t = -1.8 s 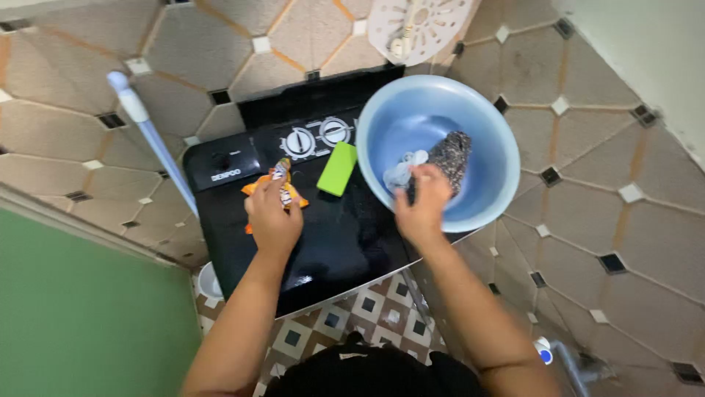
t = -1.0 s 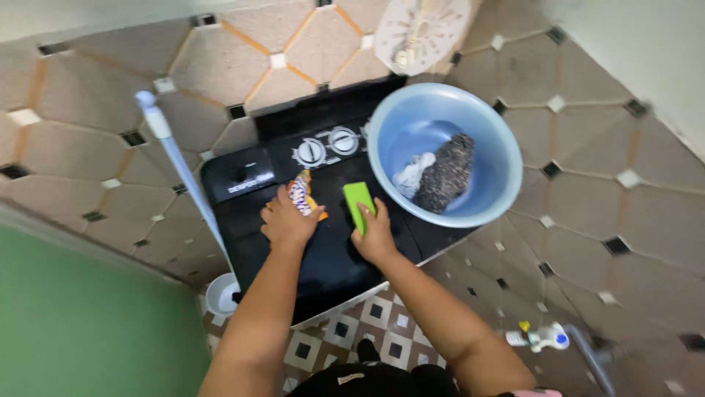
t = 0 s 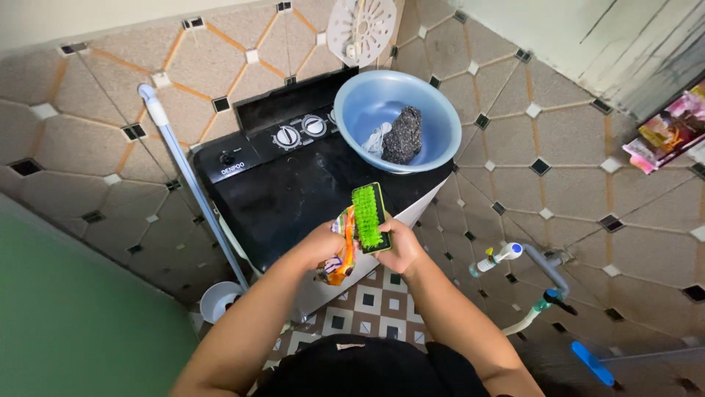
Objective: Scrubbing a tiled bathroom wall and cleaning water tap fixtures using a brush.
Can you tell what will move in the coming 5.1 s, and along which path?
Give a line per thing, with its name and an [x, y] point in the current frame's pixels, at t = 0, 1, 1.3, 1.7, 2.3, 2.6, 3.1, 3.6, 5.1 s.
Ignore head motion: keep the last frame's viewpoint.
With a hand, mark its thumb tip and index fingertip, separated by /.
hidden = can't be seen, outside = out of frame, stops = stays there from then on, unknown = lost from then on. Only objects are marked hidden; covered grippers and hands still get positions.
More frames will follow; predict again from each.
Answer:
green scrub brush: [370, 217] [384, 232] [380, 233] [377, 231] [376, 227] [373, 230] [370, 231] [370, 238] [423, 236]
orange soap packet: [342, 248] [357, 270] [356, 270] [357, 269] [347, 266] [350, 269] [354, 269] [338, 270] [247, 232]
left hand: [343, 255]/[352, 231] [370, 238]/[364, 239] [363, 236]/[358, 235] [352, 240]/[356, 232] [349, 241]/[349, 240] [351, 225]/[353, 243] [351, 228]/[351, 238] [347, 235]/[334, 246] [389, 216]/[388, 199]
right hand: [381, 227]/[366, 205] [396, 245]/[381, 211] [390, 245]/[374, 214] [387, 240]/[371, 212] [388, 234]/[371, 211] [382, 237]/[366, 210] [381, 238]/[363, 212] [385, 237]/[364, 235] [438, 247]/[424, 226]

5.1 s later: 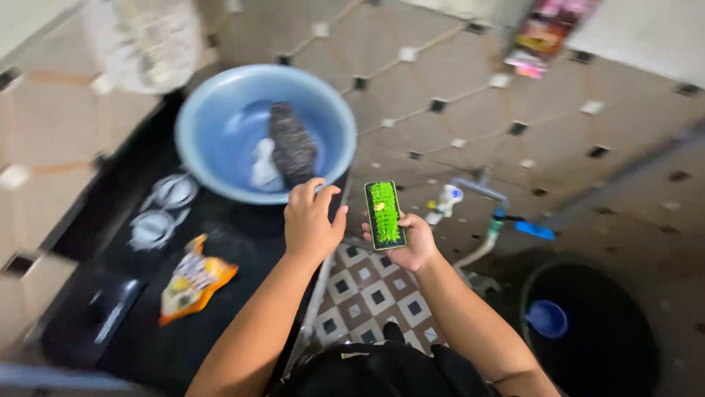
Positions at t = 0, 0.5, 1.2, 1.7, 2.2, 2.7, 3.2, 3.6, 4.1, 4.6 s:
green scrub brush: [384, 215] [474, 190] [600, 167] [548, 157] [551, 150] [541, 162] [528, 165] [489, 183] [478, 186] [468, 130]
strip of pink and maroon sachets: [545, 31] [545, 31] [545, 31] [665, 18] [670, 36] [685, 43] [635, 56] stops
left hand: [343, 209]/[336, 193] [410, 189]/[410, 172] [480, 153]/[463, 122] [489, 136]/[461, 122] [466, 120]/[446, 110] [476, 133]/[466, 118] [385, 216]/[378, 209] [375, 210]/[369, 204] [372, 209]/[367, 203] [373, 202]/[368, 196]
right hand: [402, 221]/[384, 204] [494, 191]/[477, 187] [566, 164]/[602, 155] [523, 152]/[541, 142] [542, 143]/[551, 156] [527, 173]/[529, 166] [513, 169]/[516, 161] [482, 190]/[475, 196] [470, 194]/[464, 182] [459, 143]/[453, 127]

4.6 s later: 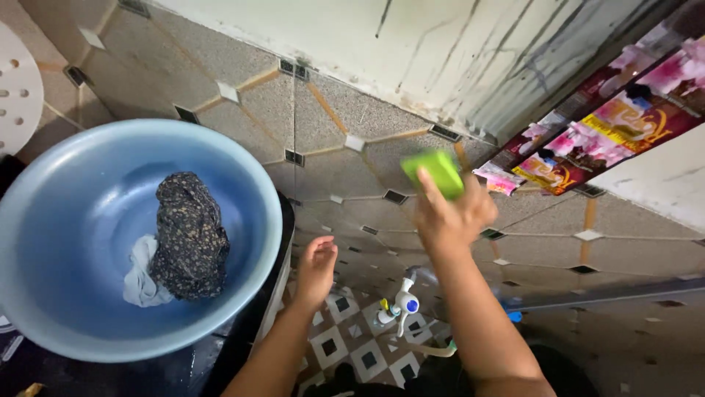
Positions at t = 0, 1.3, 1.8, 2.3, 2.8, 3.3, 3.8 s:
green scrub brush: [433, 174] [263, 45] [327, 60] [473, 129] [387, 107] [517, 142] [496, 202]
strip of pink and maroon sachets: [600, 121] [600, 121] [600, 121] outside [603, 57] outside [505, 61]
left hand: [338, 248]/[333, 239] [291, 155]/[280, 133] [306, 169]/[297, 150] [311, 175]/[303, 154] [351, 188]/[344, 166] [374, 201]/[365, 177] [446, 208]/[452, 194]
right hand: [425, 187]/[415, 173] [263, 84]/[251, 45] [315, 91]/[317, 58] [454, 160]/[465, 122] [372, 143]/[380, 115] [492, 164]/[507, 131] [482, 230]/[488, 195]

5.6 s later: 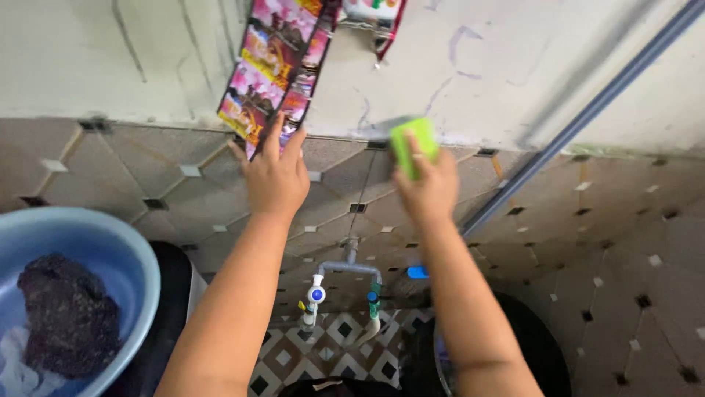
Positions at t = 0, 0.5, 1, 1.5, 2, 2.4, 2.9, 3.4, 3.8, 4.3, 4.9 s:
green scrub brush: [414, 146] [451, 140] [467, 137] [411, 145] [387, 146] [421, 161] [458, 196] [490, 198] [382, 263] [355, 281] [375, 282]
strip of pink and maroon sachets: [275, 64] [262, 72] [251, 74] [353, 64] [401, 71] [418, 77] [407, 141] stops
left hand: [297, 154]/[306, 134] [284, 158]/[291, 135] [274, 162]/[279, 140] [335, 149]/[351, 135] [349, 142]/[337, 128] [359, 167]/[368, 148] [355, 219]/[314, 173] [343, 235]/[314, 194] [332, 274]/[302, 265] [322, 295]/[323, 299] [322, 289]/[326, 295]
right hand: [398, 170]/[408, 136] [432, 155]/[448, 124] [444, 153]/[467, 124] [393, 169]/[404, 131] [373, 167]/[378, 142] [391, 173]/[406, 164] [437, 200]/[452, 190] [453, 194]/[489, 190] [380, 283]/[373, 261] [359, 305]/[347, 283] [373, 300]/[366, 281]

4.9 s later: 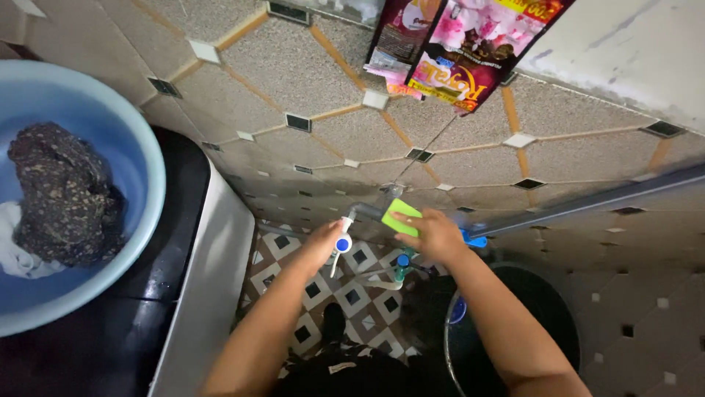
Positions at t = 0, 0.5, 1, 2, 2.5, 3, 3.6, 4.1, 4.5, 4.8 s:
green scrub brush: [403, 218] [392, 227] [378, 229] [407, 206] [419, 235] [414, 221] [364, 212] [348, 189] [344, 190] [340, 186]
left hand: [344, 222]/[349, 226] [355, 244]/[340, 222] [357, 248]/[347, 230] [348, 243]/[339, 225] [344, 237]/[335, 223] [342, 248]/[332, 230] [353, 252]/[325, 230] [343, 251]/[339, 239] [341, 252]/[338, 237] [346, 253]/[347, 230]
right hand: [399, 238]/[394, 217] [400, 248]/[404, 235] [388, 248]/[373, 233] [411, 228]/[407, 196] [420, 220]/[411, 223] [405, 221]/[405, 187] [376, 239]/[357, 215] [352, 212]/[337, 177] [344, 206]/[331, 181] [333, 195]/[331, 181]

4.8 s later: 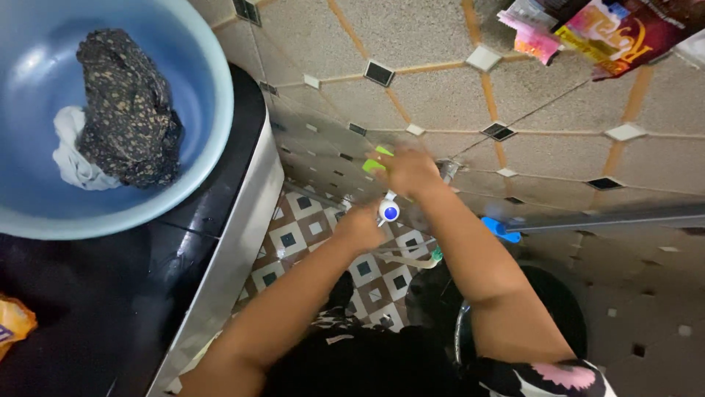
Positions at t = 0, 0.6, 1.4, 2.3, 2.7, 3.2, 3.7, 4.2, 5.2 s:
green scrub brush: [379, 161] [403, 231] [398, 221] [422, 215] [410, 229] [410, 201] [442, 199] [464, 227] [473, 224]
left hand: [375, 230]/[379, 208] [377, 239]/[378, 228] [381, 237]/[377, 224] [395, 250]/[389, 213] [394, 256]/[392, 214] [393, 254]/[392, 233] [395, 249]/[390, 216] [458, 248]/[449, 235] [465, 255]/[454, 245]
right hand: [371, 169]/[371, 155] [410, 208]/[397, 216] [402, 205]/[390, 206] [417, 208]/[428, 179] [425, 205]/[428, 210] [395, 207]/[409, 183] [436, 209]/[448, 180] [474, 222]/[470, 203] [481, 217]/[479, 201]

